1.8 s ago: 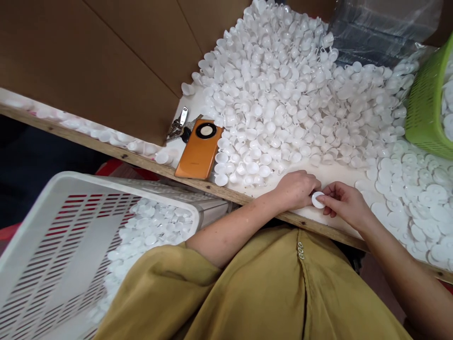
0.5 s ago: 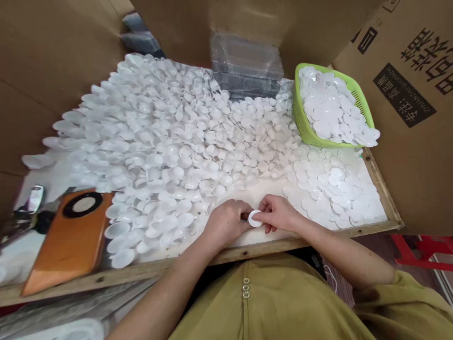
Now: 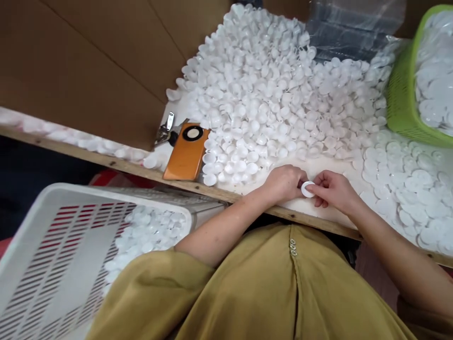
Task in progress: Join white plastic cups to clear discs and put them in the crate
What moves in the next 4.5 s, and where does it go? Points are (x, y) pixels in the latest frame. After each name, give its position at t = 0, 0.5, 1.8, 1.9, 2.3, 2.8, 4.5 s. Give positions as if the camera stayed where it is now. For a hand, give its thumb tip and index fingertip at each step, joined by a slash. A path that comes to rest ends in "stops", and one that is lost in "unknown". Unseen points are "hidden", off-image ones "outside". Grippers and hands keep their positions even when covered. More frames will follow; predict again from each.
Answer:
left hand: (310, 193)/(304, 187) (308, 197)/(302, 185) (161, 226)/(152, 222) unknown
right hand: (303, 186)/(314, 187) (303, 187)/(313, 185) (347, 180)/(353, 176) (346, 180)/(350, 177) (346, 168)/(342, 159) (348, 167)/(351, 165) (332, 194)/(334, 186)

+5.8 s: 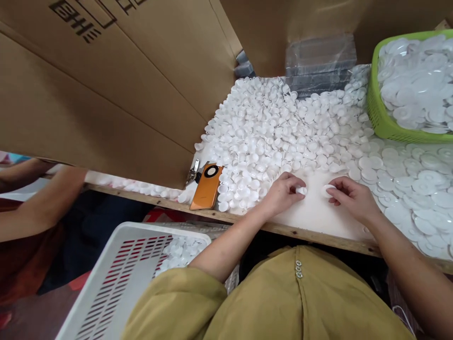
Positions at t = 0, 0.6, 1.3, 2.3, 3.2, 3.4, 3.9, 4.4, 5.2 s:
clear plastic disc: (328, 191) (303, 197) (305, 192) hidden hidden hidden hidden hidden hidden
clear plastic disc: hidden hidden hidden (351, 176) (342, 183) (337, 188) (310, 190) stops
left hand: (300, 197)/(303, 189) (307, 202)/(302, 196) (305, 202)/(300, 192) (263, 182)/(262, 177) (298, 196)/(300, 189) (288, 202)/(289, 191) (308, 197)/(305, 191) (312, 199)/(311, 192) (317, 198)/(308, 182)
right hand: (326, 190)/(329, 189) (299, 195)/(309, 193) (302, 195)/(308, 191) (348, 178)/(354, 178) (339, 183)/(344, 184) (335, 185)/(340, 186) (302, 188)/(313, 187) (308, 189)/(317, 190) (311, 192)/(318, 189)

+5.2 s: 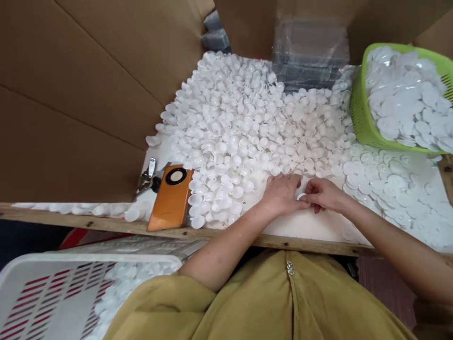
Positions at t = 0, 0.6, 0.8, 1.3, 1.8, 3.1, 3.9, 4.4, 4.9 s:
clear plastic disc: (302, 197) (147, 277) hidden hidden hidden hidden hidden hidden hidden
clear plastic disc: hidden hidden (349, 172) (319, 203) (298, 201) hidden hidden hidden hidden
white plastic cup: hidden (268, 225) (268, 225) (297, 199) hidden hidden hidden hidden hidden
clear plastic disc: hidden hidden hidden hidden hidden hidden hidden (330, 211) (311, 212)
left hand: (308, 206)/(298, 189) (159, 279)/(159, 266) (189, 256)/(188, 249) (297, 205)/(296, 199) (304, 206)/(296, 199) (93, 308)/(84, 306) (304, 215)/(307, 197) (309, 217)/(310, 209) (311, 215)/(306, 210)
right hand: (301, 199)/(308, 196) (349, 171)/(352, 166) (347, 174)/(350, 171) (320, 202)/(322, 197) (293, 202)/(303, 199) (328, 173)/(327, 173) (333, 211)/(334, 203) (326, 211)/(330, 207) (308, 212)/(315, 208)

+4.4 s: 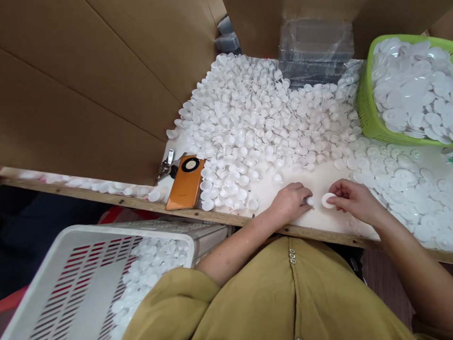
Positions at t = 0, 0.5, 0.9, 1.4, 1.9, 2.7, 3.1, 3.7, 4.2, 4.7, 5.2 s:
clear plastic disc: (329, 200) (311, 201) (309, 202) (310, 202) (312, 200) (193, 249) hidden hidden hidden hidden hidden
clear plastic disc: hidden hidden hidden hidden hidden hidden (351, 178) (318, 191) (300, 195) (301, 191) hidden
left hand: (310, 206)/(310, 199) (311, 204)/(307, 200) (309, 202)/(306, 200) (312, 203)/(307, 200) (315, 211)/(309, 199) (198, 251)/(201, 245) (249, 203)/(254, 188) (300, 199)/(302, 191) (303, 201)/(298, 194) (303, 201)/(303, 193) (150, 279)/(129, 286)
right hand: (325, 199)/(330, 197) (307, 200)/(315, 198) (306, 200)/(314, 198) (307, 199)/(315, 199) (305, 200)/(316, 198) (346, 179)/(347, 175) (347, 178)/(353, 177) (317, 189)/(319, 190) (296, 194)/(305, 191) (299, 193)/(304, 188) (345, 183)/(348, 174)

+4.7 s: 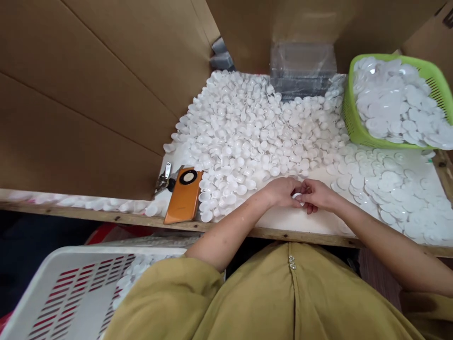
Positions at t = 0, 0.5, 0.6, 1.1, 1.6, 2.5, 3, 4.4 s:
clear plastic disc: hidden hidden hidden (327, 194) (307, 197) (293, 195) hidden hidden
left hand: (300, 206)/(300, 198) (152, 295)/(130, 304) (128, 314)/(106, 328) (271, 174)/(264, 176) (292, 202)/(292, 195) (296, 201)/(289, 197) (144, 292)/(126, 298) (291, 202)/(292, 192)
right hand: (297, 199)/(301, 193) (339, 187)/(341, 178) (340, 190)/(341, 181) (324, 196)/(323, 192) (305, 197)/(306, 194) (293, 197)/(298, 190) (332, 179)/(338, 177) (298, 194)/(303, 193)

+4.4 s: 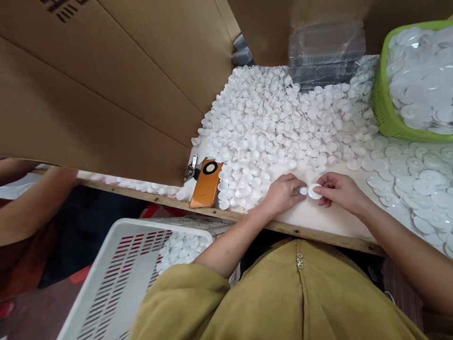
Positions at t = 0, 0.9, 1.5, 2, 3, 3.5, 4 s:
clear plastic disc: (315, 191) (303, 194) (304, 195) (302, 196) (304, 192) (303, 197) hidden
left hand: (304, 197)/(305, 188) (307, 197)/(301, 193) (307, 199)/(302, 195) (306, 199)/(302, 195) (305, 198)/(298, 187) (302, 202)/(299, 195) unknown
right hand: (311, 190)/(317, 189) (301, 193)/(309, 190) (297, 193)/(311, 191) (297, 195)/(308, 193) (302, 194)/(309, 189) (312, 184)/(317, 185) (356, 153)/(351, 145)

